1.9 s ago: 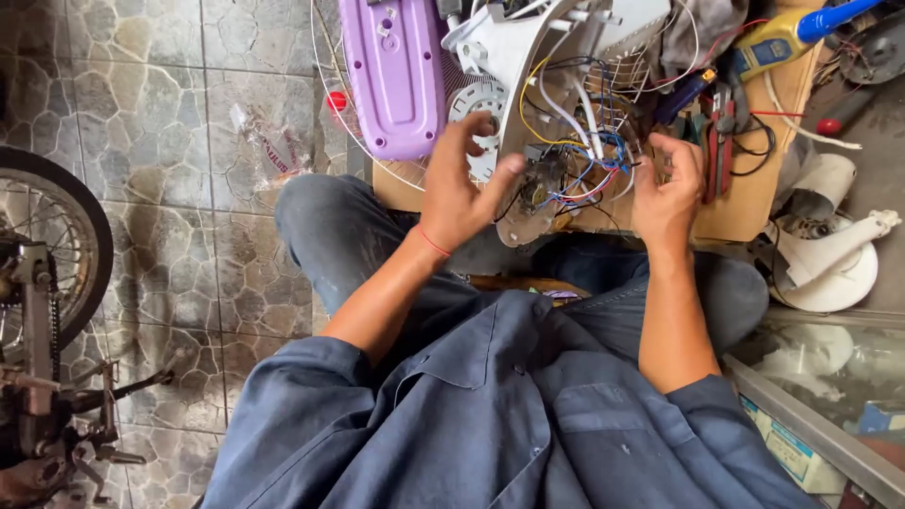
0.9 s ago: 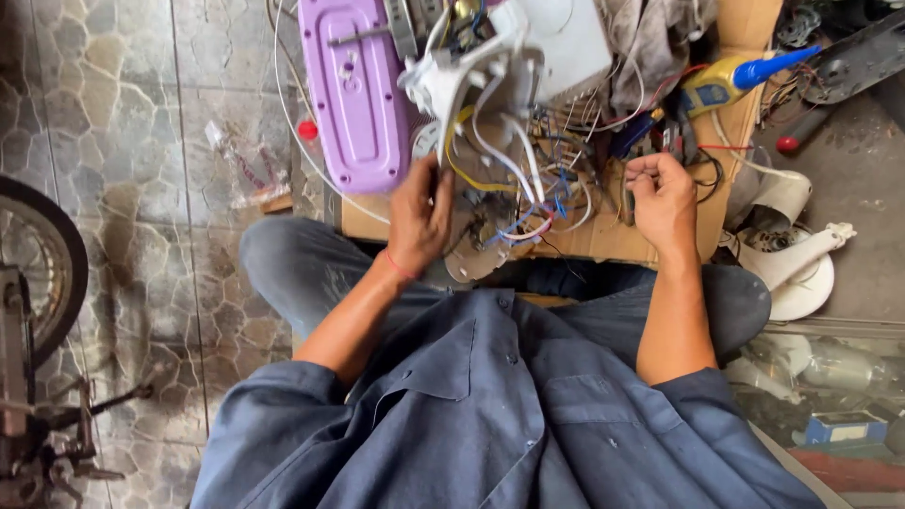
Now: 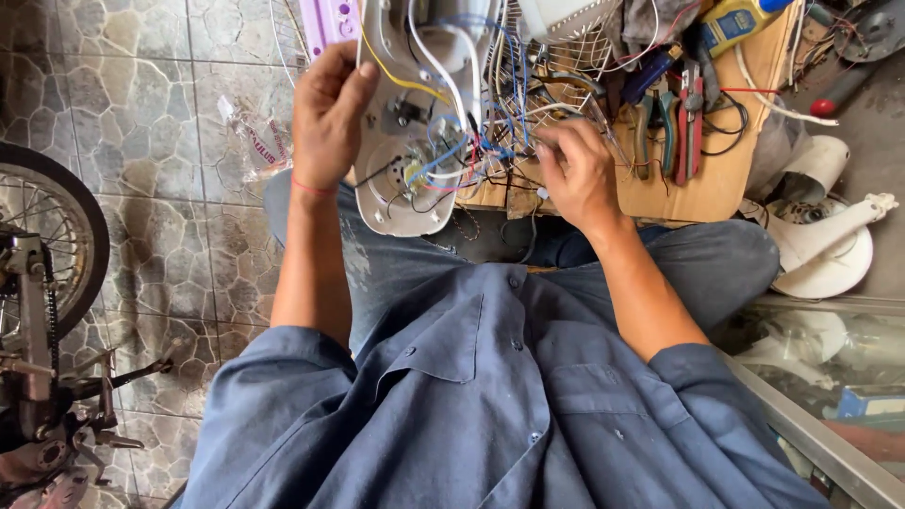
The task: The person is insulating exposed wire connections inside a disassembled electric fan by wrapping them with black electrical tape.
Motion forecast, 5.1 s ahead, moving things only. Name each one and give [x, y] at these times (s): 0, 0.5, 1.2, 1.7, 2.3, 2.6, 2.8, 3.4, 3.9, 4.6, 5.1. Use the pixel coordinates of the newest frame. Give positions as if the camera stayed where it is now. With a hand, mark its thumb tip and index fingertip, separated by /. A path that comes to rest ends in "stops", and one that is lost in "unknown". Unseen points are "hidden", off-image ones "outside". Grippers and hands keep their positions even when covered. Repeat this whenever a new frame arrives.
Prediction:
white fan base housing with wires: [417, 99] [428, 99] [497, 95] [490, 78] stops
black electrical tape roll: hidden hidden [618, 102] [631, 122] [557, 148] [541, 152] [530, 157] [538, 176] [557, 168] [535, 155] [546, 153]
left hand: [370, 66]/[382, 60] [380, 87]/[392, 83] [455, 104]/[461, 85] [457, 148]/[414, 103] [567, 200]/[543, 97] [554, 202]/[536, 105] [543, 200]/[528, 120] [533, 199]/[546, 187] [521, 169]/[516, 147] [508, 167]/[506, 161] [518, 164]/[516, 153]
right hand: [544, 146]/[541, 134] [489, 72]/[495, 44] [623, 127]/[630, 119] [649, 150]/[635, 143] [587, 150]/[545, 175] [576, 154]/[523, 185] [563, 156]/[519, 187] [546, 173]/[554, 104] [544, 192]/[582, 168] [526, 184]/[532, 172] [535, 181]/[541, 171]

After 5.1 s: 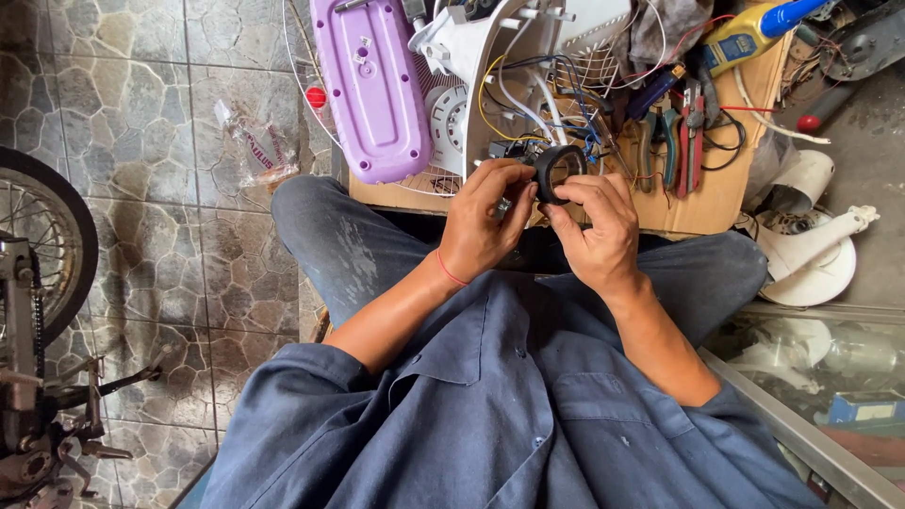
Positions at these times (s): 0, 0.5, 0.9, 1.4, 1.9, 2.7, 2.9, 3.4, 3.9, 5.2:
black electrical tape roll: [560, 174] [555, 177] [561, 167] [574, 139] [557, 130] [546, 118] [546, 118] [553, 118] [552, 103] [551, 156]
left hand: [533, 183]/[532, 173] [529, 187]/[529, 187] [541, 201]/[540, 201] [535, 139]/[538, 138] [528, 140]/[534, 138] [526, 143]/[532, 133] [534, 150]/[533, 135] [527, 142]/[537, 130] [532, 142]/[534, 137] [526, 136]/[529, 126]
right hand: [548, 200]/[555, 190] [543, 203]/[553, 193] [556, 188]/[564, 184] [570, 165]/[581, 156] [547, 153]/[555, 152] [553, 143]/[547, 146] [553, 142]/[547, 147] [552, 143]/[549, 140] [554, 129]/[544, 141] [548, 173]/[554, 189]

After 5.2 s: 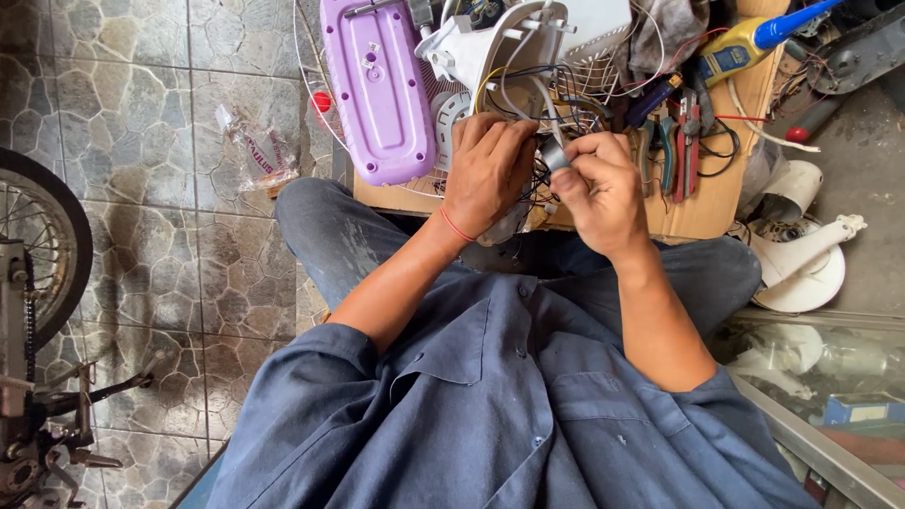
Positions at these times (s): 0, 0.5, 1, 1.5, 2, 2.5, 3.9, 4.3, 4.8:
black electrical tape roll: [556, 157] [557, 115] [558, 98] [554, 151] [547, 137] [545, 106] [563, 132] [562, 128] [573, 121]
left hand: [532, 138]/[535, 128] [535, 147]/[536, 136] [537, 139]/[536, 139] [536, 143]/[537, 136] [532, 142]/[529, 140] [533, 148]/[533, 145] [533, 146]/[532, 139] [549, 139]/[540, 134] [551, 132]/[545, 134]
right hand: [553, 173]/[558, 189] [557, 152]/[560, 140] [566, 134]/[553, 109] [587, 142]/[578, 117] [597, 140]/[574, 122] [589, 124]/[565, 105] [547, 159]/[560, 138] [551, 156]/[553, 135] [565, 152]/[564, 128]

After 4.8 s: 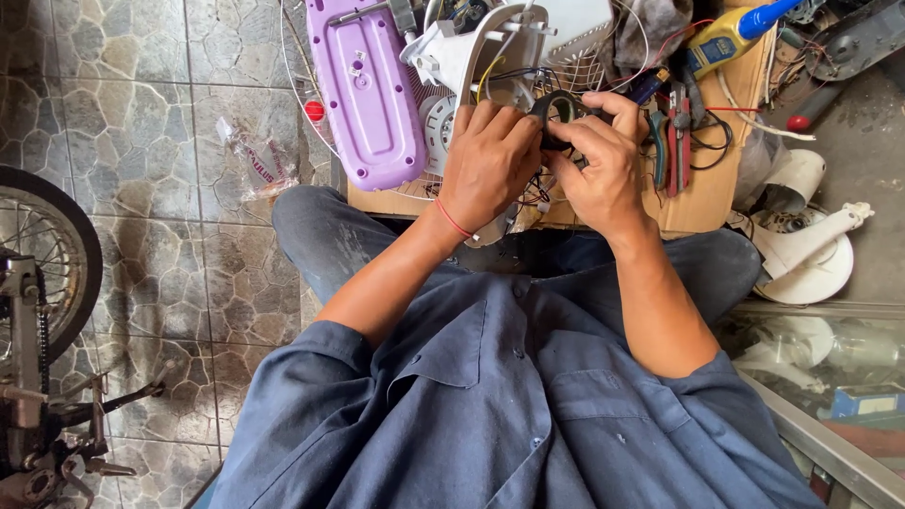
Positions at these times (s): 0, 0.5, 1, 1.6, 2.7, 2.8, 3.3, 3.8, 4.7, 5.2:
white fan base housing with wires: [503, 105] [503, 105] [503, 105] [496, 116] [557, 93] [548, 92] [492, 124] stops
black electrical tape roll: [557, 119] [554, 121] [547, 131] [538, 121] [609, 15] [606, 17] [522, 112] [529, 115] stops
left hand: [535, 131]/[529, 134] [527, 122]/[531, 120] [527, 139]/[529, 124] [512, 127]/[510, 125] [578, 21]/[568, 24] [574, 22]/[570, 14] [500, 130]/[499, 118] [503, 130]/[503, 126] [510, 131]/[507, 124] [511, 131]/[508, 122]
right hand: [551, 150]/[549, 126] [648, 98]/[658, 76] [652, 142]/[667, 126] [596, 167]/[596, 160] [610, 154]/[611, 143] [593, 161]/[592, 150] [640, 145]/[657, 134] [619, 116]/[640, 103] [632, 172]/[699, 130] [647, 121]/[674, 101]

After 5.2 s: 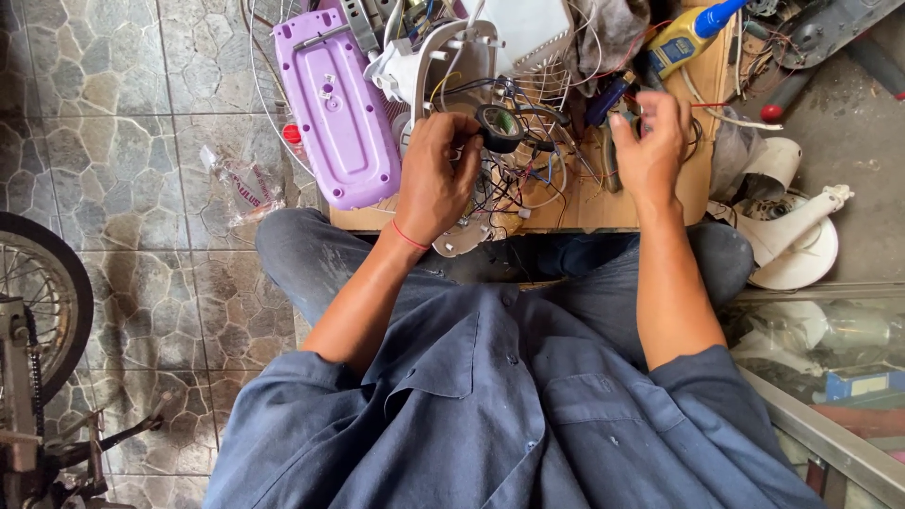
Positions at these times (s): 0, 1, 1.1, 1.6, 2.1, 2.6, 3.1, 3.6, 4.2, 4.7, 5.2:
white fan base housing with wires: [460, 136] [460, 136] [460, 136] [459, 137] [291, 171] [311, 148] [377, 98] [428, 81] [471, 79] [455, 118] [455, 146]
white round perforated plastic disc: [414, 147] [414, 147] [414, 147] [414, 147] [414, 147] [414, 147] [414, 147] [434, 130] [427, 104] [407, 130] [407, 130]
grey cloth rag: [611, 34] [640, 10] [635, 6] [592, 24] stops
left hand: [479, 141]/[475, 132] [481, 138]/[477, 129] [480, 138]/[476, 129] [481, 148]/[482, 137] [274, 261]/[320, 199] [14, 329]/[165, 230] [389, 155]/[383, 141] [415, 163]/[418, 150] [403, 118]/[404, 107] [460, 154]/[441, 117] [407, 177]/[408, 165]
right hand: [616, 121]/[639, 100] outside outside [605, 99]/[605, 89] [542, 109]/[539, 102] [418, 194]/[462, 181] [469, 175]/[489, 173] [506, 146]/[523, 140] [510, 147]/[525, 137] [427, 227]/[454, 195] [587, 164]/[594, 146]

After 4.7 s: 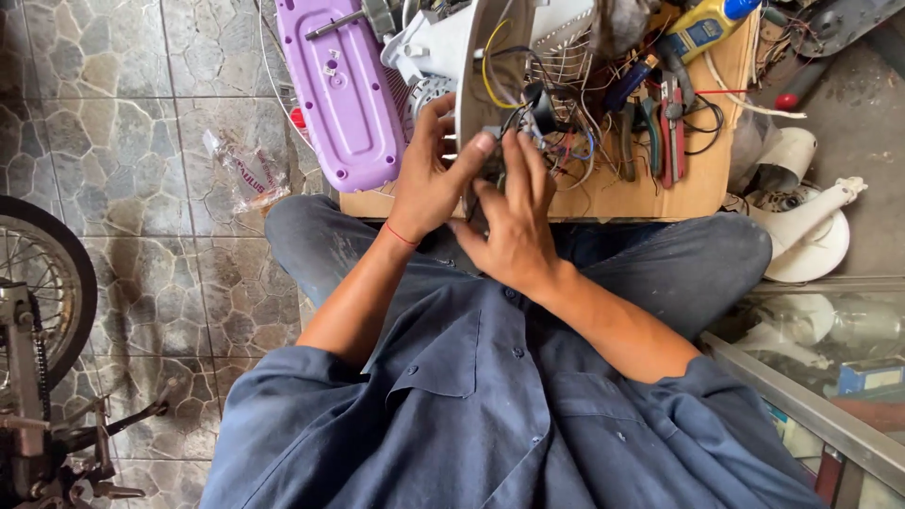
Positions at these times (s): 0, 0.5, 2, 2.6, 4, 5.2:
white fan base housing with wires: [495, 99] [483, 130] [493, 114] stops
black electrical tape roll: [537, 107] [537, 107] [537, 107] [537, 107] [533, 142] [532, 127]
red-handled pliers: [672, 129] [672, 129] [671, 139] [584, 170] [569, 148] [560, 151]
left hand: [487, 139]/[466, 101] [427, 162]/[428, 151] [447, 163]/[426, 137] [493, 150]/[487, 127] [523, 135]/[518, 131] [526, 135]/[519, 130]
right hand: [449, 214]/[476, 182] [608, 152]/[617, 134] [684, 152]/[686, 138] [557, 175]/[577, 160] [576, 148]/[564, 124] [551, 157]/[558, 127]

